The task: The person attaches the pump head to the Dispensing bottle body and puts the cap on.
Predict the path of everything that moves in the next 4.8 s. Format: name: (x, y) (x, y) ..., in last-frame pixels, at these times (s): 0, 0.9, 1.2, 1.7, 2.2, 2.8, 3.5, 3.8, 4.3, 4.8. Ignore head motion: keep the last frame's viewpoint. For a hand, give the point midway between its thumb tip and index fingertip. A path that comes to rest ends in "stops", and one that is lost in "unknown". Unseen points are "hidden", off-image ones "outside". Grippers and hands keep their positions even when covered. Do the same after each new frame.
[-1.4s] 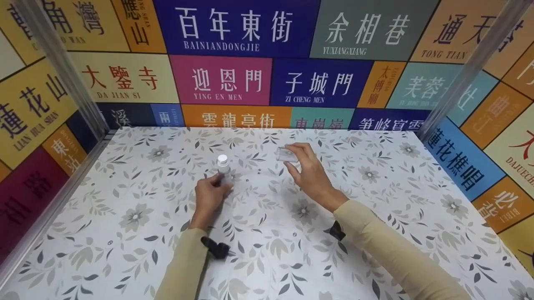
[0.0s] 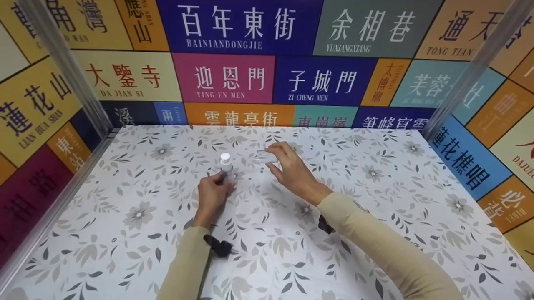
clear plastic cap: (265, 157) (252, 157) (245, 156) (238, 156) (232, 155) (225, 158) (225, 161) (225, 164) stops
right hand: (271, 153) (259, 154) (253, 153) (245, 151) (239, 147) (230, 146) (229, 150) (230, 152) stops

